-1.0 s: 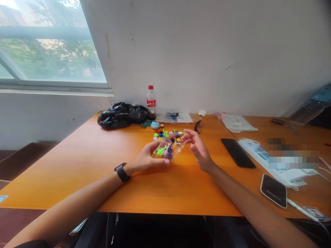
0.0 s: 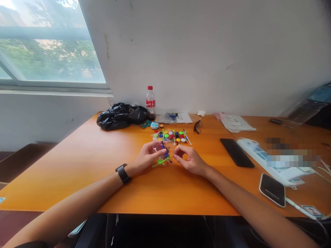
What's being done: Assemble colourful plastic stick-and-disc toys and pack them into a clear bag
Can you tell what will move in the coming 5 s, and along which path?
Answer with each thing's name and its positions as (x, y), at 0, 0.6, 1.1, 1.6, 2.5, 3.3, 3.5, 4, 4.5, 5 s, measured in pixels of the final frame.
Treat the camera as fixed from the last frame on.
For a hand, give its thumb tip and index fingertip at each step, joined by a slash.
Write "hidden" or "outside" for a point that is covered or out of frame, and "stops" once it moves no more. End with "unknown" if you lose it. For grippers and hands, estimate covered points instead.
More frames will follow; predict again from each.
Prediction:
clear bag of colourful toys: (163, 154) (163, 161) (162, 164) (165, 153) (165, 151) (167, 146) (166, 152) (163, 157) (162, 158) (166, 160)
left hand: (168, 150)/(169, 145) (166, 147)/(169, 156) (165, 147)/(166, 160) (171, 165)/(170, 148) (164, 147)/(165, 147) (170, 160)/(170, 154) (170, 164)/(171, 154) (170, 166)/(169, 156) (163, 142)/(166, 149) (163, 143)/(165, 143)
right hand: (174, 156)/(176, 158) (175, 157)/(173, 149) (179, 161)/(176, 166) (173, 148)/(178, 152) (176, 144)/(180, 146) (176, 136)/(179, 138) (172, 141)/(174, 142) (170, 145)/(174, 146) (169, 142)/(165, 131) (175, 143)/(176, 145)

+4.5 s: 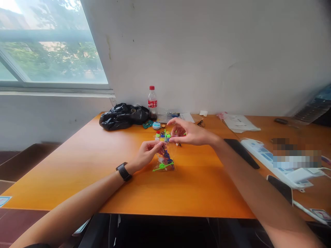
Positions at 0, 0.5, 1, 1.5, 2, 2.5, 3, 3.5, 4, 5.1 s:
clear bag of colourful toys: (164, 158) (169, 161) (167, 165) (169, 168) (168, 171) (167, 170) (168, 171) (170, 163) (170, 166) (168, 170)
left hand: (165, 143)/(168, 150) (165, 144)/(167, 144) (163, 144)/(164, 144) (165, 147)/(164, 146) (167, 151)/(167, 149) (167, 150)/(164, 149) (169, 152)/(168, 152) (164, 146)/(164, 144) (167, 150)/(163, 149) (168, 153)/(159, 155)
right hand: (171, 143)/(167, 132) (178, 144)/(178, 145) (178, 145)/(176, 145) (178, 144)/(177, 143) (174, 150)/(172, 148) (177, 149)/(173, 146) (171, 151)/(171, 153) (179, 146)/(175, 145) (176, 147)/(174, 145) (175, 153)/(179, 156)

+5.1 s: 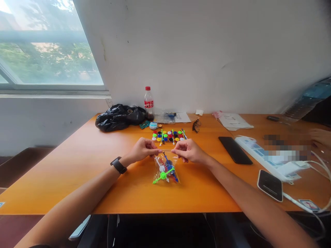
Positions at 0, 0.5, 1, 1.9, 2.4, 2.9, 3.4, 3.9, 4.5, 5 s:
clear bag of colourful toys: (165, 169) (168, 168) (164, 168) (167, 168) (158, 154) (175, 116) (187, 111) stops
empty clear plastic bag: hidden hidden hidden (163, 116) (149, 125) (137, 141) (127, 138) stops
left hand: (165, 152)/(156, 154) (164, 153)/(164, 151) (165, 152)/(163, 156) (164, 148)/(163, 152) (154, 136)/(155, 140) (136, 139)/(132, 136) (141, 140)/(144, 138) (151, 140)/(153, 136) (153, 143)/(157, 139) (159, 144)/(163, 137)
right hand: (172, 152)/(175, 154) (172, 149)/(172, 151) (184, 129)/(179, 131) (176, 120)/(176, 120) (158, 137)/(165, 141) (186, 107)/(187, 112) (187, 121)/(191, 124) (182, 137)/(181, 137) (170, 153)/(167, 150) (163, 152)/(161, 147)

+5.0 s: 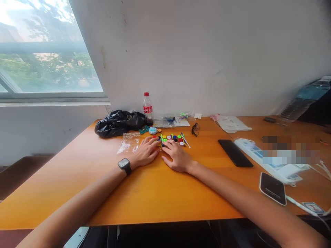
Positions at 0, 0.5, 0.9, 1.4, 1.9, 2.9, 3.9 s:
blue plastic stick: hidden hidden hidden hidden hidden (159, 140) (170, 142)
left hand: (159, 150)/(163, 143) (161, 154)/(164, 142) (161, 155)/(164, 144) (161, 155)/(163, 148) (161, 153)/(164, 148) (152, 140)/(150, 140) (165, 154)/(165, 152)
right hand: (163, 157)/(161, 152) (163, 157)/(160, 149) (163, 157)/(160, 146) (164, 157)/(160, 145) (165, 157)/(160, 144) (174, 148)/(166, 143) (175, 141)/(175, 138)

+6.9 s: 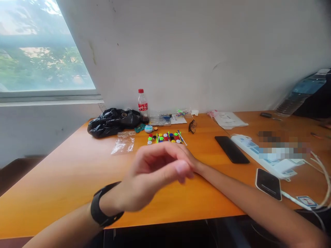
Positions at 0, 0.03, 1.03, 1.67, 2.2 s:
left hand: (168, 174)/(170, 167) (168, 165)/(169, 162) (163, 162)/(166, 159) (162, 164)/(167, 160) (162, 164)/(165, 162)

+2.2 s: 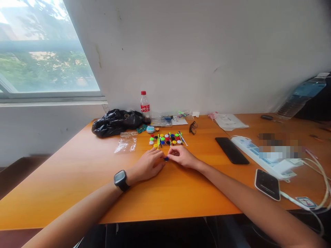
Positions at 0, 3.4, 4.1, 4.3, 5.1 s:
right hand: (166, 157)/(169, 158) (173, 143)/(175, 151) (172, 146)/(177, 153) stops

